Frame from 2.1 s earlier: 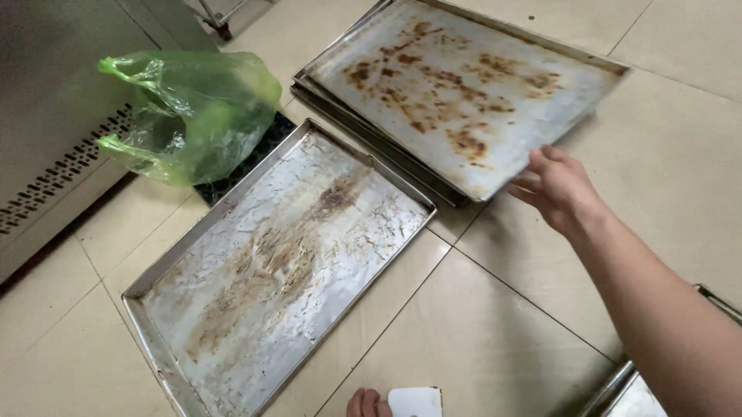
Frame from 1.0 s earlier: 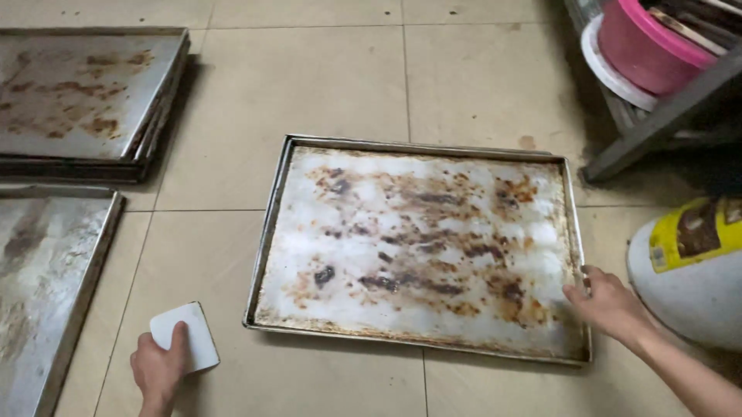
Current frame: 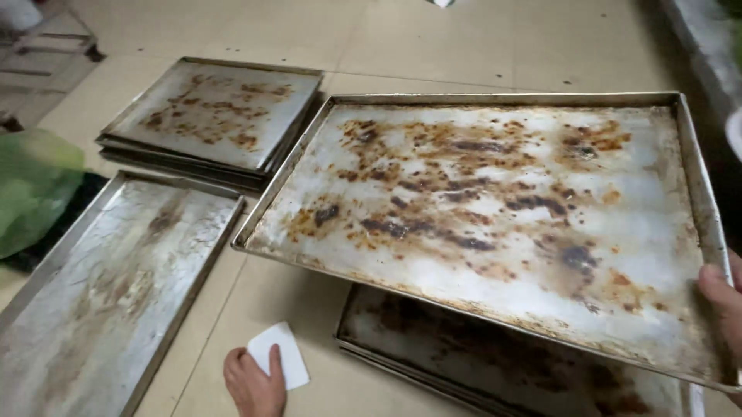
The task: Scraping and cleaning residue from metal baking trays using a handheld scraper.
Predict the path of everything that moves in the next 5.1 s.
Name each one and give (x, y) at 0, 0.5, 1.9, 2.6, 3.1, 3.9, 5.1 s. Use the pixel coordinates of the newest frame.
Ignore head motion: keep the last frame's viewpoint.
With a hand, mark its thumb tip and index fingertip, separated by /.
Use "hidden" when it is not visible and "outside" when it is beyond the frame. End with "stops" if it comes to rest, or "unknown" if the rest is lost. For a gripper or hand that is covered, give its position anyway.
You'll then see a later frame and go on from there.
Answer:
white plastic scraper: (278, 357) (287, 335) (314, 284) (290, 289) (251, 356) (254, 343) (339, 297)
metal baking tray with dark burnt streaks: (481, 208) (255, 102) (212, 102) (212, 102) (212, 102) hidden hidden
metal baking tray with dense burnt spots: (499, 361) (499, 361) (490, 293) (520, 265) (332, 162) (218, 100) (218, 100)
metal baking tray with rusty speckles: hidden hidden hidden (365, 249) (365, 249) (365, 249) (527, 312)
left hand: (273, 347)/(248, 354) (284, 326)/(265, 337) (309, 269)/(301, 274) (277, 283)/(277, 283) (244, 353)/(232, 371) (247, 341)/(231, 359) (335, 281)/(331, 284)
right hand: (679, 258)/(671, 246) (341, 116)/(337, 119) (648, 403)/(667, 408) (730, 329)/(713, 306) unknown

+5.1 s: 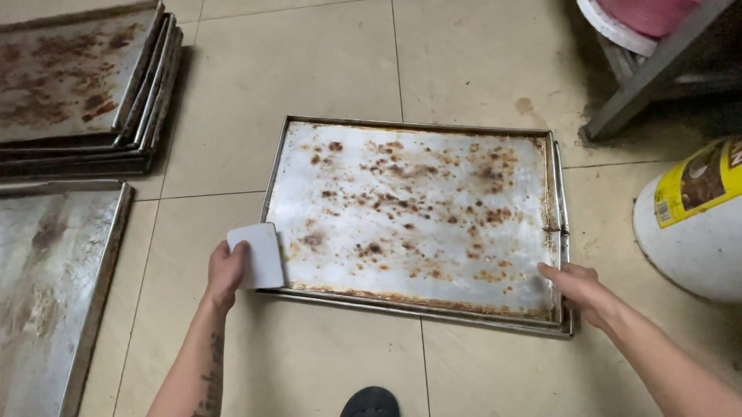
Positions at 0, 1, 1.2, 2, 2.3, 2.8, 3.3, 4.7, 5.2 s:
white plastic scraper: (255, 256) (297, 220) (393, 235) (387, 206) (281, 169) (326, 151) (412, 183) (438, 238) (298, 254)
metal baking tray with rusty speckles: (412, 217) (411, 224) (411, 225) (415, 232) (420, 233) (423, 234) (418, 230) (421, 232) (432, 231)
left hand: (243, 243)/(245, 246) (302, 230)/(294, 216) (381, 244)/(380, 227) (378, 204)/(375, 197) (281, 168)/(274, 166) (331, 155)/(329, 151) (400, 189)/(399, 182) (429, 243)/(431, 231) (307, 247)/(290, 230)
right hand: (544, 268)/(560, 272) (564, 295)/(570, 305) (565, 298)/(572, 307) (567, 306)/(577, 309) (568, 310)/(576, 316) (567, 314)/(575, 320) (565, 312)/(570, 321) (559, 308)/(561, 314) (561, 309)/(556, 311)

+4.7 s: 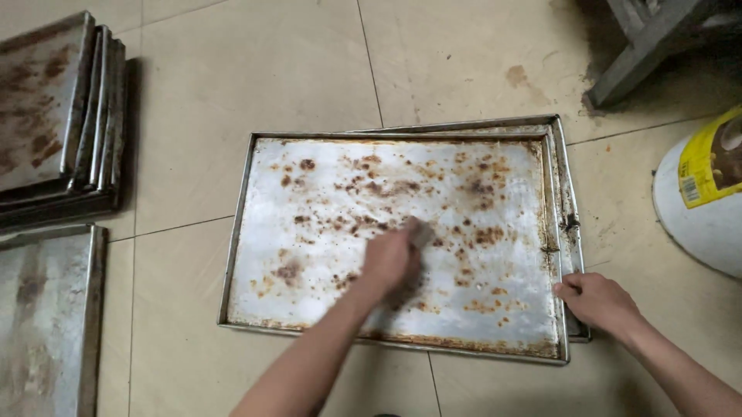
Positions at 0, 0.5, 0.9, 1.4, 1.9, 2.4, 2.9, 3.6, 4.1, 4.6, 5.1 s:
white plastic scraper: (417, 235) (273, 275) (469, 276) (526, 298) (347, 290) (181, 413) (194, 368) (169, 377) (154, 369) (183, 322) (198, 314)
metal baking tray with rusty speckles: (394, 237) (393, 227) (366, 218) (349, 216) (381, 217) (369, 164) (151, 142) outside stops
metal baking tray with light orange stains: (563, 197) (563, 197) (563, 197) (563, 197) (563, 197) (563, 197) (563, 197) (563, 197) (379, 227) (381, 233) (350, 204)
left hand: (409, 242)/(410, 228) (280, 268)/(261, 251) (469, 285)/(451, 261) (541, 299)/(511, 269) (335, 297)/(336, 277) outside (190, 377)/(177, 386) (160, 381)/(152, 396) (140, 369)/(137, 380) (164, 325)/(163, 323) (178, 314)/(176, 313)
right hand: (557, 288)/(560, 291) (558, 289)/(554, 289) (563, 301)/(554, 294) (552, 306)/(547, 303) (563, 294)/(569, 285) (550, 219)/(537, 218) (101, 161)/(117, 169) (219, 220)/(244, 218) (539, 305)/(549, 288) (520, 297)/(524, 315) (406, 339)/(407, 347)

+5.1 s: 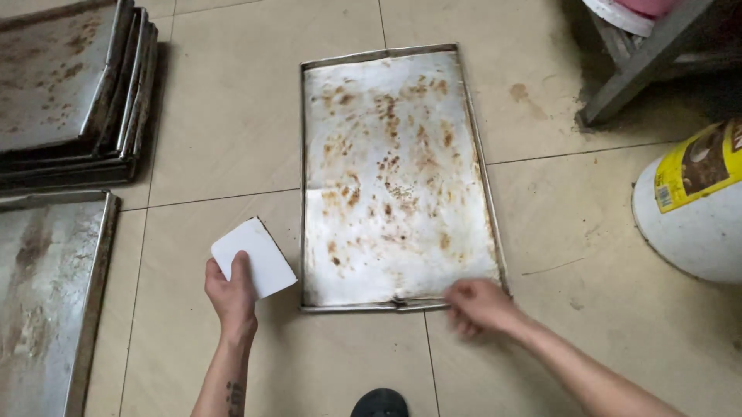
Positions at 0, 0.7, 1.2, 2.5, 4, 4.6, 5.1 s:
white plastic scraper: (254, 259) (237, 279) (212, 261) (234, 251) (312, 180) (468, 193) (301, 156)
metal baking tray with light orange stains: (397, 180) (393, 190) (401, 213) (399, 218) (398, 225) (386, 227) (382, 231)
left hand: (238, 256)/(233, 257) (221, 273)/(217, 271) (200, 259)/(193, 251) (241, 245)/(224, 232) (321, 184)/(310, 168) (456, 202)/(459, 187) (304, 158)/(291, 136)
right hand: (448, 301)/(447, 310) (395, 311)/(391, 318) (555, 273)/(553, 233) (550, 284)/(542, 248) (549, 287)/(544, 253) (535, 266)/(548, 246) (533, 273)/(540, 240)

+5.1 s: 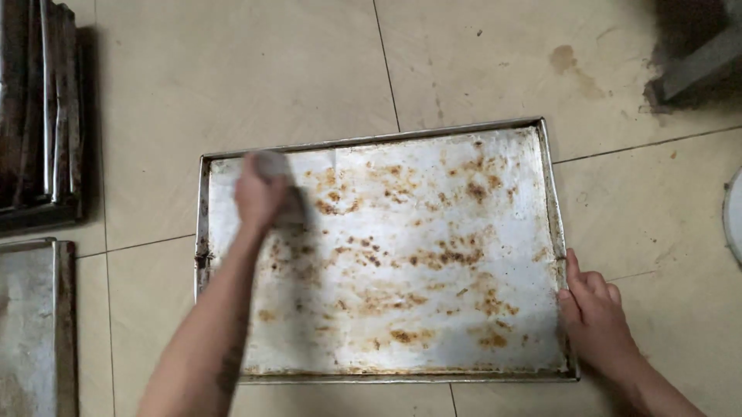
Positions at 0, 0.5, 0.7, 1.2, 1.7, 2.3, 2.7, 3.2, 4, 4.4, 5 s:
white plastic scraper: (276, 180) (376, 183) (367, 177) (510, 180) (405, 179) (344, 297) (473, 352) (489, 336) outside outside outside
metal baking tray with light orange stains: (383, 257) (399, 271) (408, 269) (425, 269) (427, 279) (394, 272) (389, 272) (402, 287) hidden hidden hidden
left hand: (280, 182)/(260, 155) (387, 189)/(375, 165) (375, 174)/(353, 145) (511, 195)/(522, 160) (418, 186)/(408, 147) (356, 298)/(336, 266) (472, 359)/(459, 327) (496, 331)/(490, 303) outside outside outside
right hand: (562, 300)/(570, 257) (555, 299)/(560, 258) (555, 300)/(557, 258) (549, 302)/(552, 261) (543, 307)/(544, 265) (509, 359)/(512, 309) (503, 362)/(514, 306) (513, 353)/(522, 297) outside outside outside

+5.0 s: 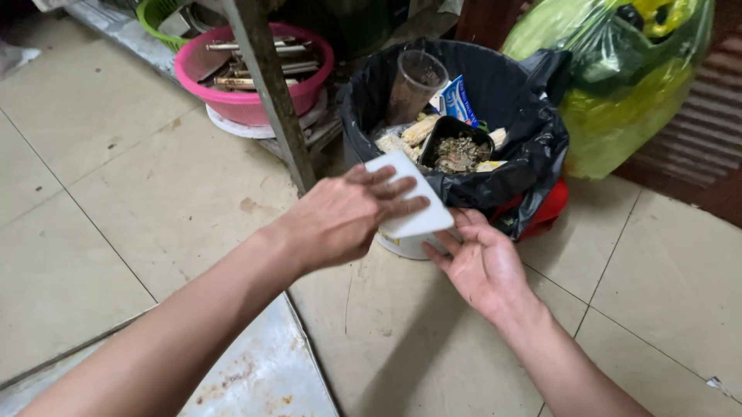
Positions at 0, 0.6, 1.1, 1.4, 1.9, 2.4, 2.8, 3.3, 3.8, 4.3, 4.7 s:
white plastic scraper: (406, 195) (344, 131) (152, 358) (185, 321) (278, 292) (266, 282) (280, 348) (249, 290) outside outside (312, 378)
metal baking tray with light orange stains: (220, 376) (220, 376) (144, 401) (145, 384) (150, 375) (151, 386) (138, 398) (134, 405) outside (135, 415) (127, 410)
left hand: (372, 208)/(422, 198) (331, 128)/(339, 131) (151, 368)/(150, 346) (189, 331)/(180, 316) (280, 295)/(284, 277) (259, 289)/(270, 276) (305, 349)/(298, 320) (245, 300)/(257, 288) (326, 413)/(333, 392) outside/(198, 403) (313, 386)/(301, 367)
right hand: (462, 231)/(461, 211) (410, 276)/(393, 254) (345, 385)/(339, 341) (351, 390)/(340, 344) (351, 388)/(341, 345) (354, 390)/(340, 346) (347, 389)/(333, 349) (347, 389)/(338, 345) (350, 392)/(336, 353) (358, 398)/(347, 362) (357, 400)/(339, 364)

